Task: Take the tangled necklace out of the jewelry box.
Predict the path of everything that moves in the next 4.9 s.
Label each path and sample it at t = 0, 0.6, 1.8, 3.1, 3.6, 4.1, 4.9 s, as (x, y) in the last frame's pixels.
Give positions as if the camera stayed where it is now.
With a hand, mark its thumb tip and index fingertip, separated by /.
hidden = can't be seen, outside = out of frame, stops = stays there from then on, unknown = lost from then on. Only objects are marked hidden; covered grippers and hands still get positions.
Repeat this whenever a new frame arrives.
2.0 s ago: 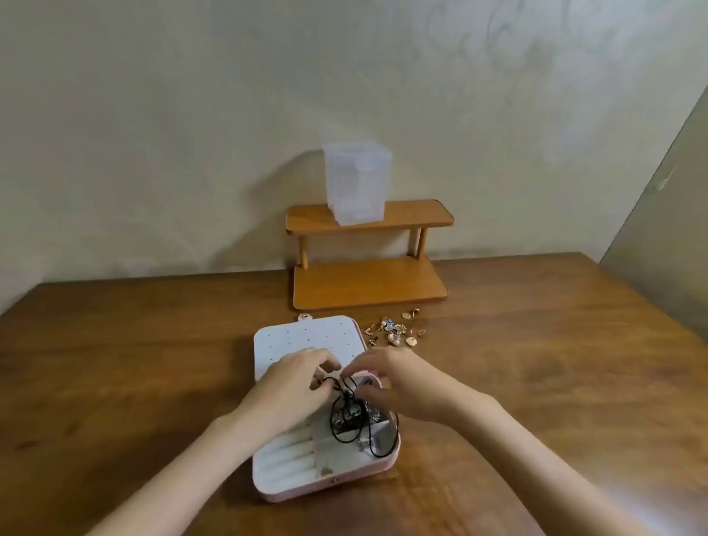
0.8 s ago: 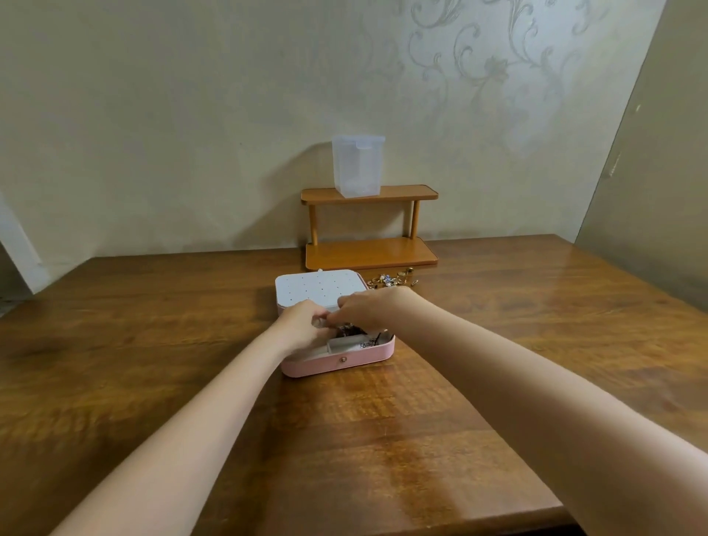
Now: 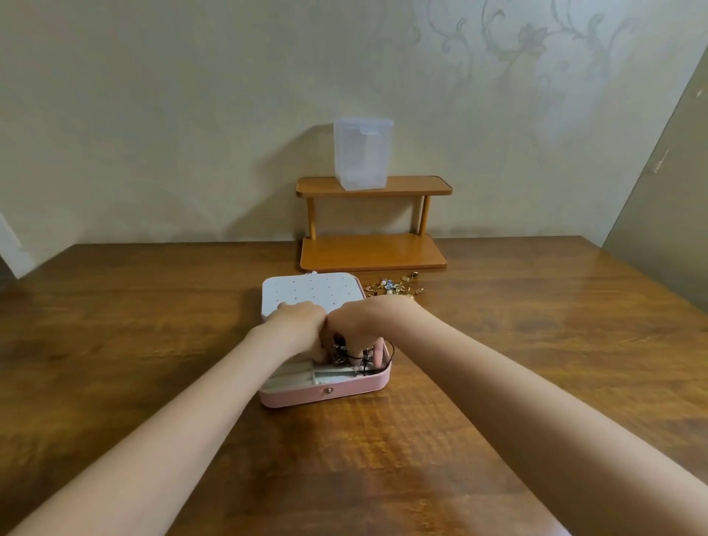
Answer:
pink jewelry box: (321, 351) (321, 351) (323, 343) (267, 326) stops
tangled bunch of necklaces: (354, 353) (351, 350) (406, 264) (374, 353) (384, 367) (368, 375) (371, 385)
left hand: (326, 355)/(319, 339) (327, 355)/(317, 339) (329, 356)/(322, 338) (381, 345)/(382, 329) (373, 355)/(376, 329) (353, 364)/(366, 357) (366, 336)/(373, 337)
right hand: (358, 355)/(331, 351) (354, 353)/(333, 348) (416, 272)/(401, 265) (394, 321)/(380, 309) (401, 330)/(393, 322) (390, 360)/(389, 357) (382, 363)/(372, 354)

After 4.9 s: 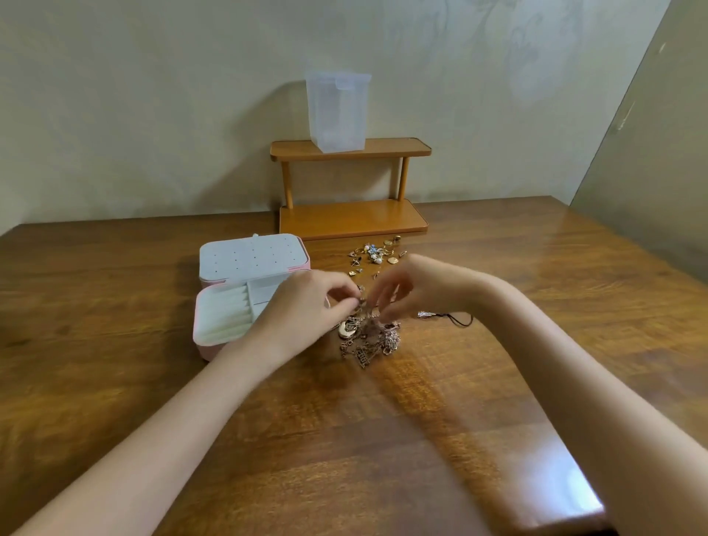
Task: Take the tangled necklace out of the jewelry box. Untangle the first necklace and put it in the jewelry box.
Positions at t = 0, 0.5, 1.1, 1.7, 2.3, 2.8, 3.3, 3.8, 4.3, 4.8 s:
tangled bunch of necklaces: (371, 337) (351, 338) stops
thin silver pendant necklace: hidden (378, 243) (394, 242) (384, 301) (390, 262) (418, 256) (418, 250) (374, 266) (352, 189) (340, 217)
left hand: (358, 295)/(365, 296) (370, 247)/(377, 239) (394, 300)/(398, 300) (368, 310)/(374, 308) (341, 288)/(347, 292) (354, 302)/(353, 311) (394, 323)/(401, 323) (366, 294)/(371, 298) (343, 250)/(345, 246) (346, 248)/(336, 237)
right hand: (375, 321)/(364, 312) (373, 235)/(374, 238) (392, 239)/(395, 248) (390, 297)/(386, 307) (386, 269)/(390, 269) (407, 255)/(409, 253) (405, 248)/(410, 250) (360, 254)/(365, 257) (345, 188)/(349, 189) (332, 203)/(334, 207)

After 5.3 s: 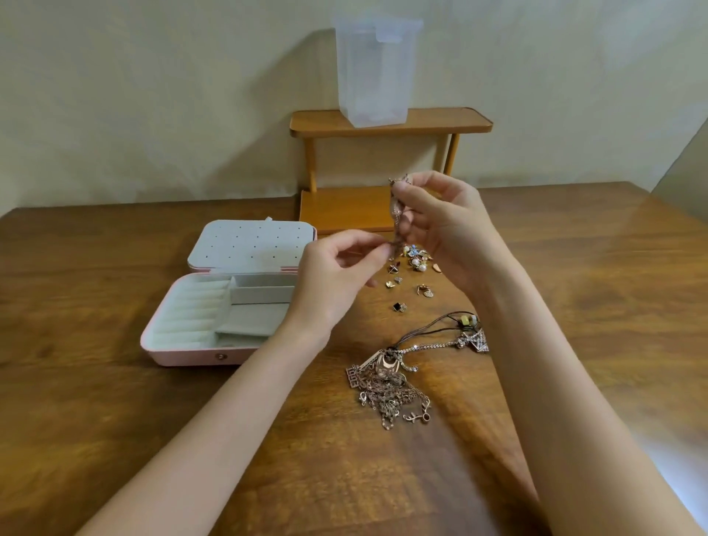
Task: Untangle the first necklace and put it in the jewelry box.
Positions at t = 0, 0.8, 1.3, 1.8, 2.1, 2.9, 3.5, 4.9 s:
thin silver pendant necklace: (396, 216) (369, 247) (369, 254) (354, 259) (337, 255) (338, 259) (342, 259) (352, 255)
left hand: (388, 247)/(394, 235) (359, 231)/(368, 231) (356, 232)/(369, 230) (352, 237)/(353, 239) (338, 238)/(342, 241) (335, 241)/(339, 227) (334, 236)/(333, 223) (354, 231)/(354, 229)
right hand: (393, 187)/(397, 190) (375, 233)/(373, 236) (372, 230)/(368, 240) (355, 233)/(353, 243) (341, 235)/(337, 242) (338, 243)/(339, 254) (352, 240)/(351, 253) (355, 226)/(353, 224)

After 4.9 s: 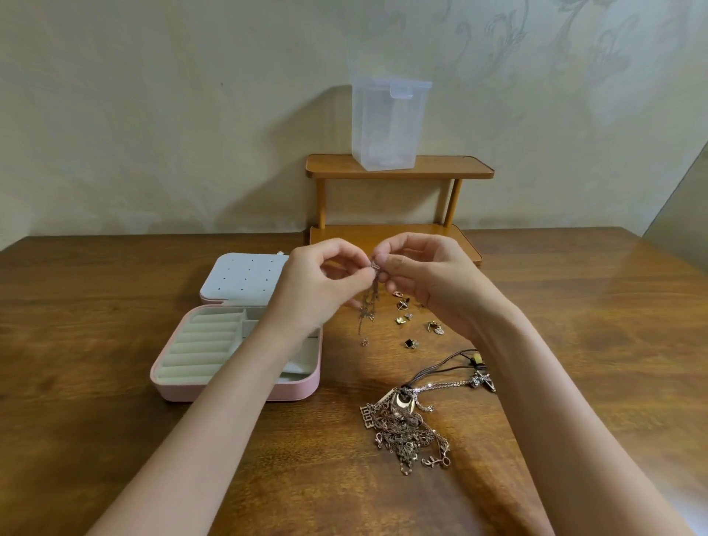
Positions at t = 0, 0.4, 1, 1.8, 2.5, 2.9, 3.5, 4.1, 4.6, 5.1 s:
thin silver pendant necklace: (371, 290) (372, 294) (372, 300) (368, 288) (366, 293) (371, 293) (368, 277) (363, 266) (393, 276) (365, 288)
left hand: (373, 267)/(373, 265) (374, 269)/(373, 267) (376, 267)/(379, 278) (375, 260)/(380, 275) (372, 276)/(365, 280) (381, 263)/(375, 270) (379, 247)/(370, 248) (371, 244)/(372, 247) (379, 265)/(378, 261) (369, 262)/(372, 261)
right hand: (374, 262)/(373, 260) (374, 270)/(375, 275) (372, 282)/(379, 288) (377, 272)/(371, 274) (368, 271)/(374, 277) (376, 254)/(370, 266) (375, 261)/(372, 273) (360, 261)/(348, 274) (375, 241)/(368, 263) (363, 267)/(371, 282)

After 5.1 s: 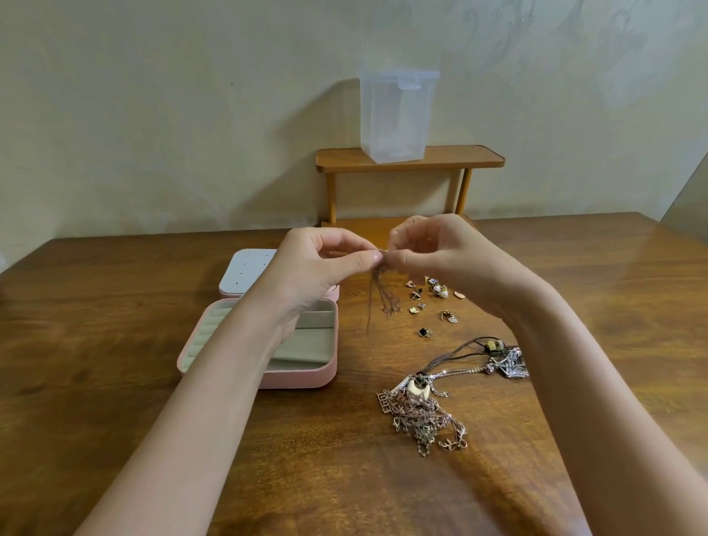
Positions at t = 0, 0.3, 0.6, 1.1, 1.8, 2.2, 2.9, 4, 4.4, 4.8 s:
thin silver pendant necklace: (379, 277) (380, 286) (387, 269) (377, 273) (381, 253) (382, 256) (376, 271) (363, 268) (373, 265) (379, 272)
left hand: (383, 252)/(385, 252) (387, 262)/(392, 265) (390, 274)/(392, 258) (377, 252)/(384, 257) (380, 268)/(375, 263) (385, 256)/(389, 256) (382, 258)/(379, 257) (370, 245)/(373, 235) (367, 242)/(379, 243) (376, 264)/(383, 263)
right hand: (377, 257)/(385, 271) (381, 270)/(386, 276) (393, 242)/(401, 238) (385, 253)/(381, 261) (391, 235)/(388, 218) (385, 241)/(384, 214) (386, 245)/(378, 250) (373, 249)/(365, 255) (382, 251)/(376, 269) (381, 257)/(373, 276)

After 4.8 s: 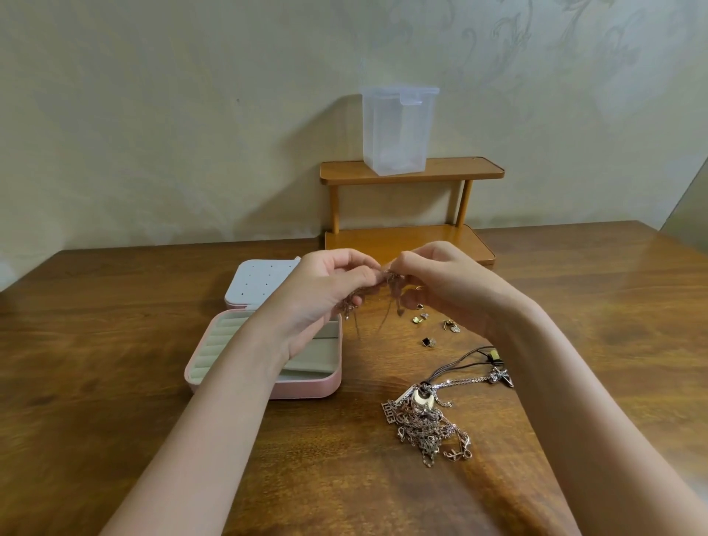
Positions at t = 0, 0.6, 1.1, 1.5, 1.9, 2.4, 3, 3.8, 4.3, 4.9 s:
thin silver pendant necklace: (383, 283) (395, 281) (402, 276) (386, 270) (392, 272) (377, 259) (379, 276) (384, 290) (392, 264) (383, 271)
left hand: (380, 275)/(386, 275) (390, 269)/(396, 263) (398, 262)/(406, 249) (382, 256)/(384, 250) (392, 271)/(391, 261) (377, 251)/(385, 248) (379, 263)/(390, 259) (383, 261)/(384, 267) (372, 242)/(377, 256) (367, 242)/(378, 248)
right hand: (385, 268)/(377, 287) (388, 265)/(393, 276) (407, 252)/(397, 257) (383, 260)/(379, 269) (389, 248)/(391, 252) (387, 255)/(391, 248) (377, 270)/(379, 280) (382, 294)/(385, 310) (394, 252)/(390, 265) (383, 272)/(385, 275)

